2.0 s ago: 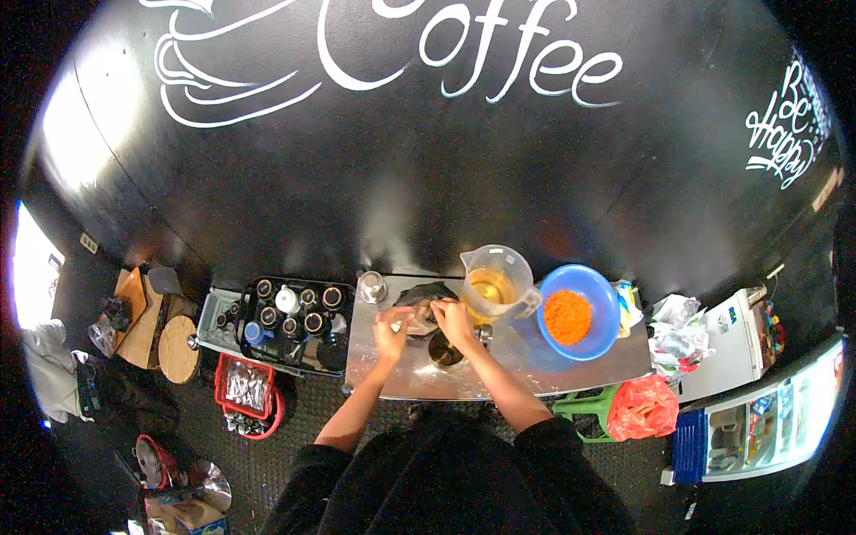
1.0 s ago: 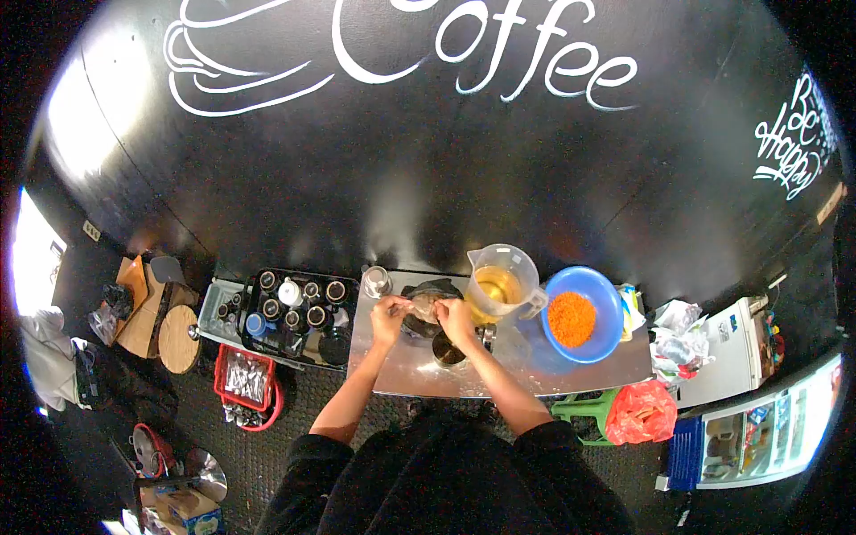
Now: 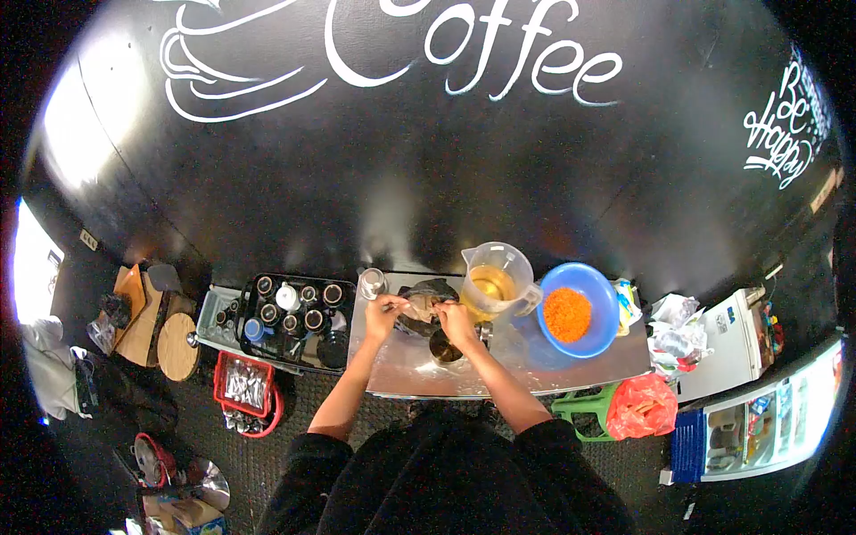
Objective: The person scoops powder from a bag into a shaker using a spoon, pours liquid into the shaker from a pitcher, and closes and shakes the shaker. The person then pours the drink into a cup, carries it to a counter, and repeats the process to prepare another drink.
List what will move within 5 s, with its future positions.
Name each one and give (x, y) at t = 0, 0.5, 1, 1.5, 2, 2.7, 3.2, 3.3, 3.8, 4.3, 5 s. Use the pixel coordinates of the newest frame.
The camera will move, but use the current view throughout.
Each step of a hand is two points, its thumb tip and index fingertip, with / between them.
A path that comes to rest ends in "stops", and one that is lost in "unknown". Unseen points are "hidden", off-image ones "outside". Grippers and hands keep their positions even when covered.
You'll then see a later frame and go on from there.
metal spoon: (449, 301) (448, 303) (465, 304) (475, 304) (460, 355) (467, 309) (447, 305) (447, 305) (447, 307) (446, 309) (470, 297)
left hand: (407, 304)/(404, 302) (403, 305)/(400, 302) (396, 304)/(393, 302) (395, 305)/(391, 303) (397, 306)/(393, 304) (425, 316)/(421, 303) (429, 314)/(427, 308) (428, 312)/(426, 304) (419, 311)/(418, 303) (419, 321)/(414, 315) (418, 314)/(416, 309)
right hand: (437, 308)/(436, 306) (459, 298)/(455, 300) (484, 302)/(477, 301) (502, 304)/(496, 301) (471, 361)/(467, 355) (493, 316)/(488, 311) (454, 298)/(453, 296) (448, 302)/(445, 299) (444, 313)/(440, 310) (453, 298)/(454, 301) (492, 289)/(485, 292)

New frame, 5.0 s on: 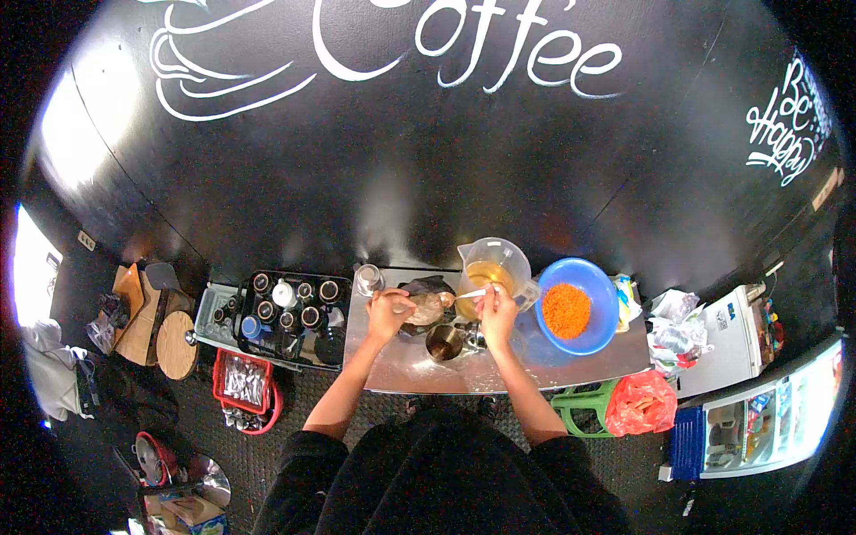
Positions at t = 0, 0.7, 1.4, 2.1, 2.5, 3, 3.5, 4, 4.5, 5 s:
clear bag of brown powder: (423, 310) (424, 310) (421, 309) (421, 311) (420, 311) (422, 311) (422, 312) (420, 312) (415, 317) (399, 321)
metal spoon: (467, 294) (458, 300) (475, 316) (461, 346) (464, 346) (469, 333) (460, 303) (443, 304) (450, 305) (428, 297)
left hand: (414, 311)/(412, 306) (417, 310)/(412, 306) (414, 310)/(411, 304) (430, 347)/(418, 293) (419, 322)/(417, 309) (420, 314)/(417, 309) (417, 316)/(416, 312) (415, 312)/(413, 307) (412, 322)/(410, 318) (395, 331)/(394, 323)
right hand: (488, 286)/(482, 289) (479, 291)/(472, 294) (507, 308)/(499, 310) (484, 332)/(478, 336) (487, 332)/(481, 334) (501, 323)/(493, 325) (482, 296)/(476, 297) (456, 298)/(454, 295) (477, 305)/(468, 305) (435, 284)/(433, 288)

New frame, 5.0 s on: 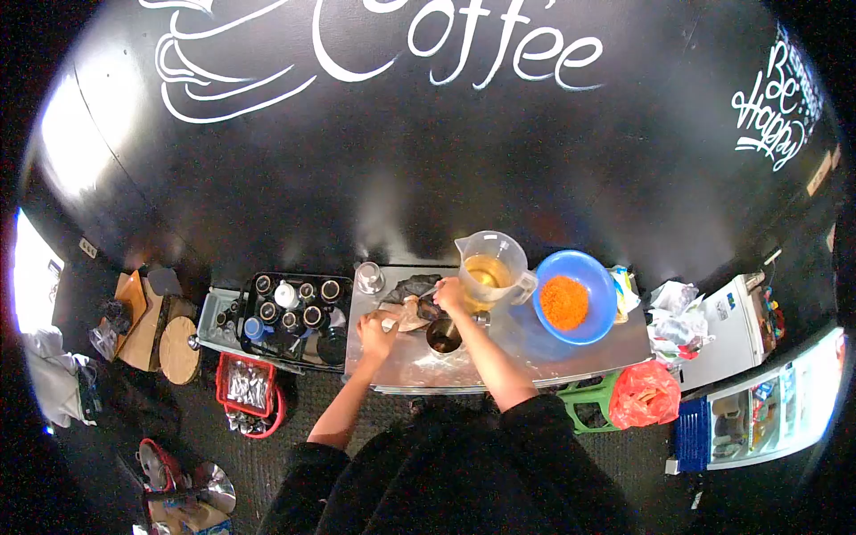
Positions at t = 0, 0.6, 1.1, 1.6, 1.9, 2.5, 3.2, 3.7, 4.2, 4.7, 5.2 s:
metal spoon: (428, 293) (448, 298) stops
steel shaker body: (444, 336) (444, 336) (444, 339) (452, 335) (453, 334) (471, 326) stops
clear plastic pitcher: (491, 269) (491, 269) (492, 270) (496, 271) (527, 266) (535, 329) (530, 335) (529, 337) (529, 339) stops
left hand: (396, 325)/(395, 318) (452, 358)/(432, 315) (461, 353)/(437, 320) (469, 350)/(444, 318) (471, 349)/(444, 317) (487, 341)/(467, 308) (482, 342)/(464, 309) stops
right hand: (434, 280)/(433, 284) (478, 298)/(473, 295) (519, 273)/(524, 281) (523, 279)/(527, 294) (560, 285)/(566, 298) (567, 327)/(572, 339) (546, 328)/(567, 344) (539, 330)/(560, 343) stops

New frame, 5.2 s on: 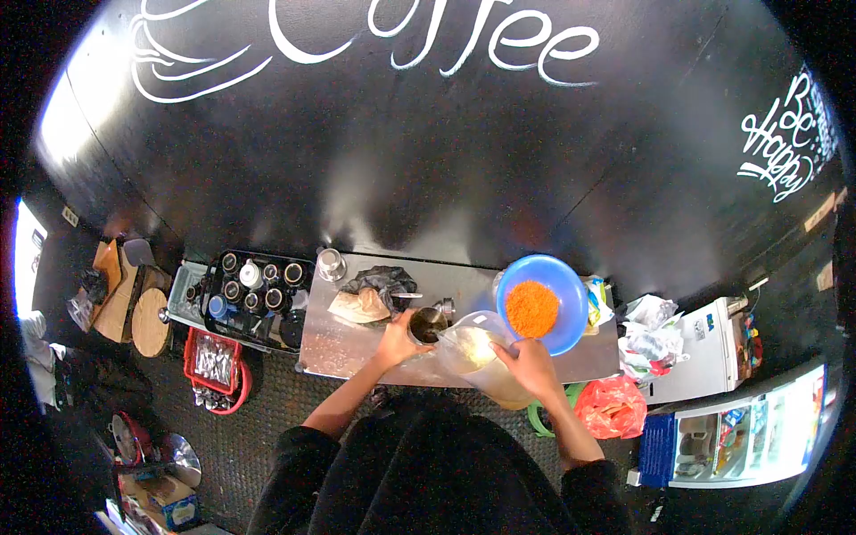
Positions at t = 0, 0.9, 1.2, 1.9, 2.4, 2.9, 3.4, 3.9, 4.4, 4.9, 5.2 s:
steel shaker body: (428, 325) (428, 326) (428, 325) (428, 327) (428, 327) (428, 327) (428, 327) (428, 327) (424, 327) (419, 335) (418, 347)
steel shaker lid: (444, 309) (444, 309) (444, 309) (444, 309) (457, 272) (468, 239) (445, 281) (428, 337) (433, 345) (425, 335) (431, 335)
clear plastic pitcher: (484, 357) (481, 362) (480, 364) (486, 336) (482, 314) (480, 305) (476, 272) stops
left hand: (434, 347)/(420, 310) (432, 348)/(419, 311) (432, 347)/(420, 311) (418, 305)/(416, 287) (441, 315)/(453, 289) (442, 271)/(431, 240) (411, 270)/(408, 268) (415, 290)/(425, 301) (424, 355)/(420, 301) (430, 346)/(425, 318) (431, 362)/(432, 310)
right hand: (493, 347)/(516, 361) (490, 350)/(513, 366) (487, 352)/(511, 368) (520, 346)/(516, 350) (511, 337)/(506, 357) (509, 329)/(501, 349) (502, 288)/(499, 306) (427, 323)/(461, 294) (433, 331)/(479, 302) (419, 338)/(449, 305) (430, 339)/(461, 291)

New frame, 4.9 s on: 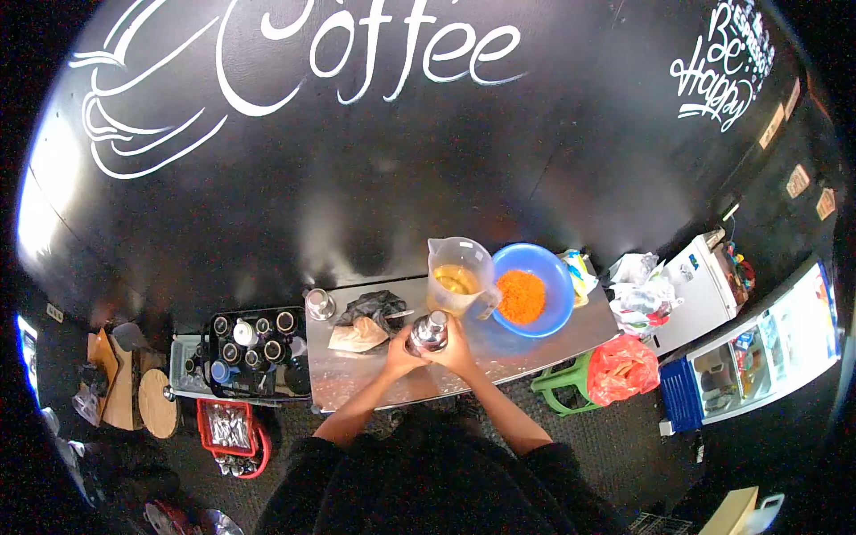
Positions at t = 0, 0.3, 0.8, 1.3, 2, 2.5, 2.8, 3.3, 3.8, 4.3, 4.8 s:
steel shaker body: (420, 348) (423, 356) (433, 343) (427, 360) (415, 361) (463, 347) (535, 330) (542, 347) (536, 355) (548, 370) (625, 302)
steel shaker lid: (431, 332) (441, 314) (455, 293) (444, 303) (431, 311) (485, 295) (580, 272) (590, 287) (579, 289) (580, 303) (692, 280)
left hand: (434, 354)/(422, 330) (440, 366)/(427, 318) (457, 355)/(436, 298) (430, 368)/(439, 319) (430, 373)/(420, 322) (493, 366)/(453, 293) (456, 321)/(448, 282) (464, 320)/(527, 304) (526, 350)/(553, 348) (530, 364)/(556, 358) (524, 349)/(534, 324)
right hand: (422, 349)/(441, 311) (433, 345)/(449, 294) (438, 336)/(471, 275) (444, 367)/(433, 270) (414, 358)/(434, 289) (462, 345)/(498, 274) (581, 286)/(575, 270) (571, 328)/(583, 281) (575, 344)/(576, 269) (578, 356)/(588, 284) (652, 302)/(659, 284)

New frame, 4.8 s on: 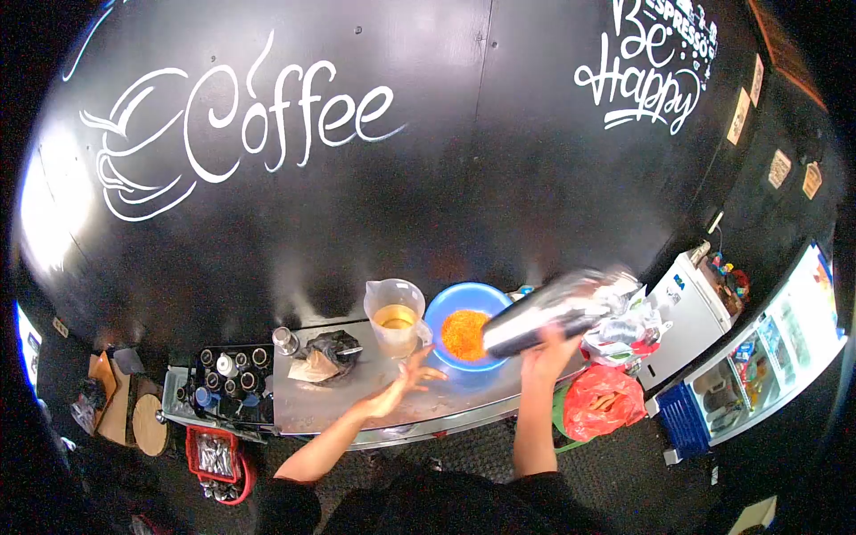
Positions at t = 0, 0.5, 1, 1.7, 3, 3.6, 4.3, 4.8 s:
steel shaker body: (528, 324) (455, 357) (432, 374) (441, 368) (379, 349) (394, 368) (415, 365) (422, 365)
steel shaker lid: (599, 290) (461, 343) (430, 344) (441, 408) (401, 385) (413, 384) (435, 373) (447, 408)
left hand: (398, 365)/(435, 350) (392, 334)/(434, 351) (397, 337)/(441, 344) (420, 395)/(452, 341) (376, 379)/(363, 310) (386, 380)/(384, 336) (407, 363)/(415, 343) (428, 397)/(430, 345)
right hand: (539, 318)/(566, 301) (443, 388)/(478, 316) (426, 397)/(448, 321) (425, 403)/(456, 374) (378, 393)/(393, 357) (391, 396)/(403, 353) (410, 387)/(429, 346) (421, 404)/(447, 371)

